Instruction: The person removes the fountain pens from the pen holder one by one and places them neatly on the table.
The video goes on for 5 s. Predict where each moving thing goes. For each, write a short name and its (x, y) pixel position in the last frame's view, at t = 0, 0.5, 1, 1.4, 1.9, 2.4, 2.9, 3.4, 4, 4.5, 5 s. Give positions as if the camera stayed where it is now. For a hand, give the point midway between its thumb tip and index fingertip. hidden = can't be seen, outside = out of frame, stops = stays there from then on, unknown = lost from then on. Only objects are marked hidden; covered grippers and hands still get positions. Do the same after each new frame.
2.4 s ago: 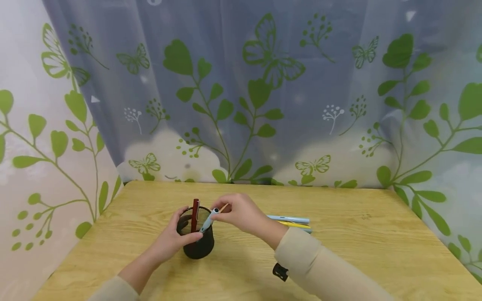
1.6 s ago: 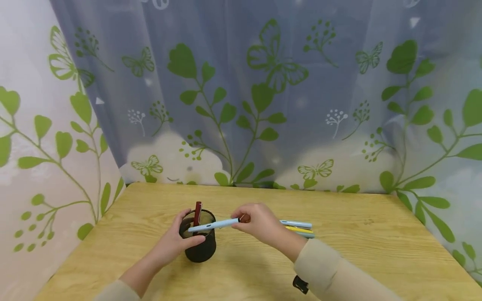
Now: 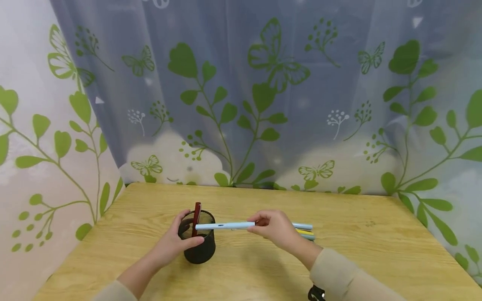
light blue fountain pen: (225, 226) (230, 229) (237, 228) (239, 232) (256, 239) (275, 244) (283, 245) (287, 247) (288, 247) (288, 250) (290, 250)
right hand: (248, 222) (251, 224) (257, 226) (260, 229) (274, 233) (293, 239) (300, 242) (302, 243) (303, 245) (305, 250) (307, 253)

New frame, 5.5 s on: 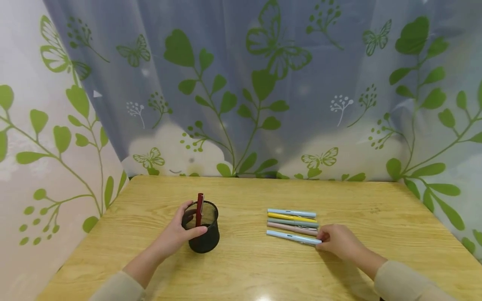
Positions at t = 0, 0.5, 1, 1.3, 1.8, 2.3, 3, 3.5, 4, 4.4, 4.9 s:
right hand: (313, 241) (313, 240) (314, 238) (314, 238) (315, 237) (311, 227) (295, 221) (280, 218) (269, 214) (261, 211) (251, 207)

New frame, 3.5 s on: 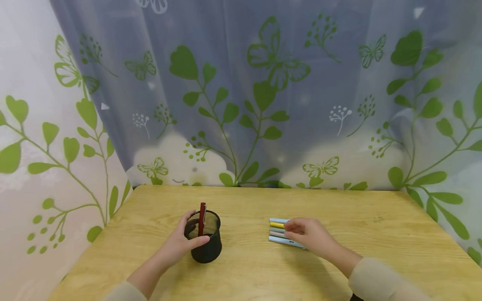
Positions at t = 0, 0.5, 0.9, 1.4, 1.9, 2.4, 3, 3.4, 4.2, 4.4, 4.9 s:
dark red fountain pen: (201, 222) (201, 222) (201, 222) (201, 222) (201, 222) (201, 222) (201, 222) (203, 221) (208, 225) (211, 225) (212, 226)
right hand: (282, 226) (271, 222) (263, 219) (253, 215) (235, 210) (217, 206) (208, 199) (205, 201) (212, 211) (216, 212) (226, 217)

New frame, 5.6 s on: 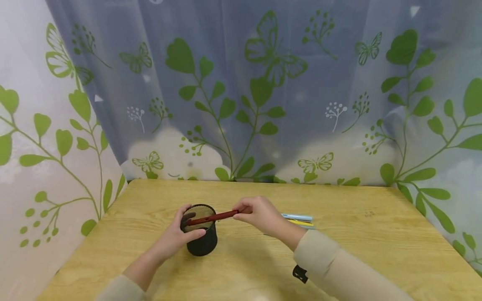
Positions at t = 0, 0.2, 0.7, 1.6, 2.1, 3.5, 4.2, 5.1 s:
dark red fountain pen: (213, 218) (214, 217) (215, 218) (221, 219) (233, 219) (271, 230) (282, 234) (291, 241)
right hand: (233, 212) (236, 214) (238, 217) (244, 218) (254, 220) (289, 227) (299, 231) (309, 239)

